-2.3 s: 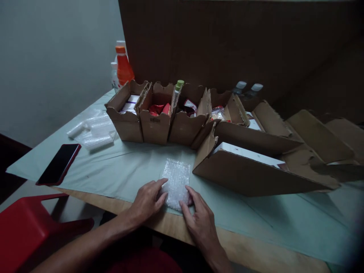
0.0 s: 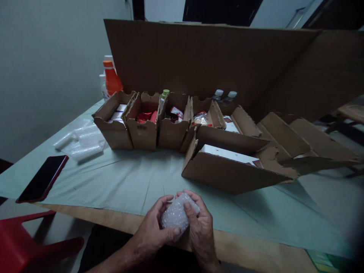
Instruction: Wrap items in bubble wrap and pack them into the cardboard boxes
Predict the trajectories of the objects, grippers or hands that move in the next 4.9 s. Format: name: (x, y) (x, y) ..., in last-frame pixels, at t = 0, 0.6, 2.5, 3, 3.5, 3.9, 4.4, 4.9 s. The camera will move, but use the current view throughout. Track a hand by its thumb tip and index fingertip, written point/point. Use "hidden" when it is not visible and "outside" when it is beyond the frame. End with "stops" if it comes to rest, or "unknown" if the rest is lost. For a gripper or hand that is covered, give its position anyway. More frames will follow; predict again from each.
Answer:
clear bubble wrap strip: (177, 215) (203, 231) (200, 146) (198, 151) (198, 151) (171, 157) (175, 155) (175, 157)
cardboard box with white carton: (232, 166) (232, 166) (232, 166) (232, 166) (231, 166) (208, 168) (238, 165) (232, 162)
left hand: (181, 229)/(177, 200) (195, 253)/(200, 221) (198, 158)/(206, 155) (196, 159)/(203, 148) (211, 172)/(192, 143) (177, 176)/(172, 154) (190, 178)/(176, 142) (195, 178)/(174, 140)
right hand: (184, 200)/(180, 195) (216, 233)/(206, 215) (199, 149)/(199, 152) (214, 146)/(210, 139) (263, 181)/(262, 169) (233, 183)/(223, 174) (254, 185)/(243, 177) (247, 182)/(241, 177)

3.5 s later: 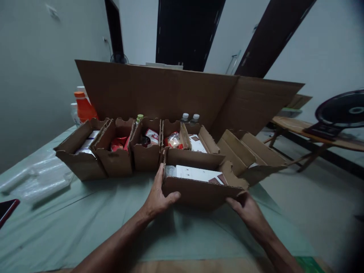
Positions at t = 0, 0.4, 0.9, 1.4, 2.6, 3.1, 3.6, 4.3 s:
clear bubble wrap strip: (170, 171) (142, 182) (142, 182) (144, 183) (234, 212) (246, 209) hidden hidden
cardboard box with white carton: (200, 183) (177, 191) (194, 187) (190, 183) (241, 201) (251, 196) (234, 168) (230, 161)
left hand: (180, 193)/(165, 164) (144, 206)/(143, 179) (147, 210)/(142, 169) (156, 207)/(141, 167) outside/(228, 231) outside/(256, 237) (268, 241)/(247, 197) (210, 253)/(209, 226)
right hand: (226, 194)/(226, 181) (196, 203)/(191, 193) (207, 205)/(204, 196) (205, 201)/(204, 195) unknown

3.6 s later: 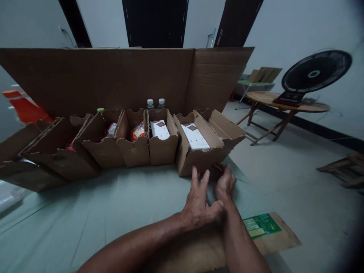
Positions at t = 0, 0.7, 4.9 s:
cardboard box with white carton: (197, 146) (190, 132) (190, 132)
left hand: (223, 206)/(207, 171) (170, 231)/(172, 205) (101, 240)/(107, 234)
right hand: (226, 164)/(213, 162) (212, 161)/(207, 168) (29, 201)/(43, 195)

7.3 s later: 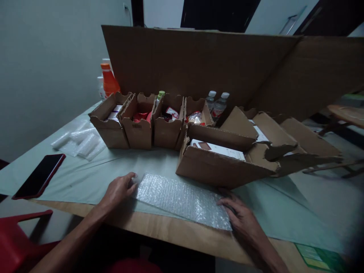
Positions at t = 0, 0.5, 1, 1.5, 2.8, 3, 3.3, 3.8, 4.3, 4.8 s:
clear bubble wrap strip: (182, 201) (174, 197) (172, 196) (176, 196) (173, 199) (174, 198) (175, 197) (171, 197) (170, 205) (161, 204)
left hand: (133, 184)/(135, 180) (178, 220)/(182, 187) (149, 197)/(149, 176) (150, 212)/(158, 190) (173, 227)/(178, 191) (174, 220)/(173, 187) (155, 206)/(151, 180) (134, 183)/(130, 180) (136, 164)/(141, 163) (154, 173)/(168, 163)
right hand: (226, 205)/(217, 204) (171, 203)/(167, 183) (197, 208)/(201, 189) (220, 225)/(206, 211) (176, 209)/(174, 186) (168, 211)/(165, 188) (197, 209)/(202, 190) (214, 202)/(212, 191) (202, 215)/(201, 216) (173, 245)/(163, 231)

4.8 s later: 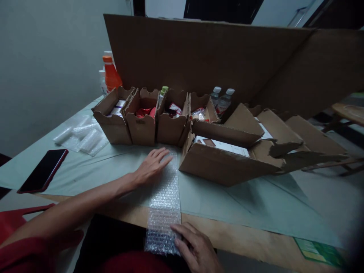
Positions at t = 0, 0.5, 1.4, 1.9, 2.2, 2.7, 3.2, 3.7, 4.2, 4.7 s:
clear bubble wrap strip: (165, 200) (161, 195) (160, 182) (160, 177) (160, 178) (160, 173) (158, 173) (158, 184) (189, 179) (232, 138)
left hand: (158, 170)/(172, 160) (146, 231)/(162, 222) (148, 198)/(156, 192) (150, 192)/(152, 179) (149, 190)/(155, 184) (150, 188)/(158, 182) (151, 172)/(152, 163) (156, 183)/(157, 177) (174, 172)/(170, 152) (194, 155)/(200, 155)
right hand: (177, 239)/(167, 226) (176, 245)/(168, 227) (170, 199)/(165, 194) (167, 199)/(161, 191) (168, 189)/(165, 182) (166, 188)/(162, 180) (163, 184)/(160, 175) (162, 186)/(161, 177) (195, 185)/(188, 180) (240, 136)/(233, 135)

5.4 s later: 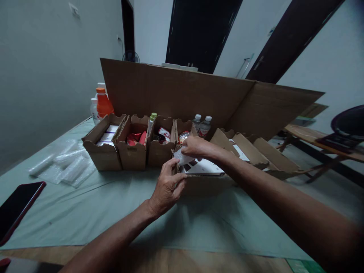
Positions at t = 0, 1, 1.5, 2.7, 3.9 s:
clear bubble wrap strip: (183, 156) (182, 165) hidden (177, 169) hidden
cardboard box with white carton: (206, 180) (206, 180) (206, 180) (207, 178) (224, 171)
left hand: (183, 178)/(190, 178) (184, 180)/(190, 180) (180, 184)/(179, 163) (174, 190)/(170, 173) (164, 194)/(156, 163)
right hand: (186, 151)/(186, 156) (180, 166)/(178, 166) (180, 166)/(178, 167) (226, 195)/(222, 192) (235, 198)/(236, 185)

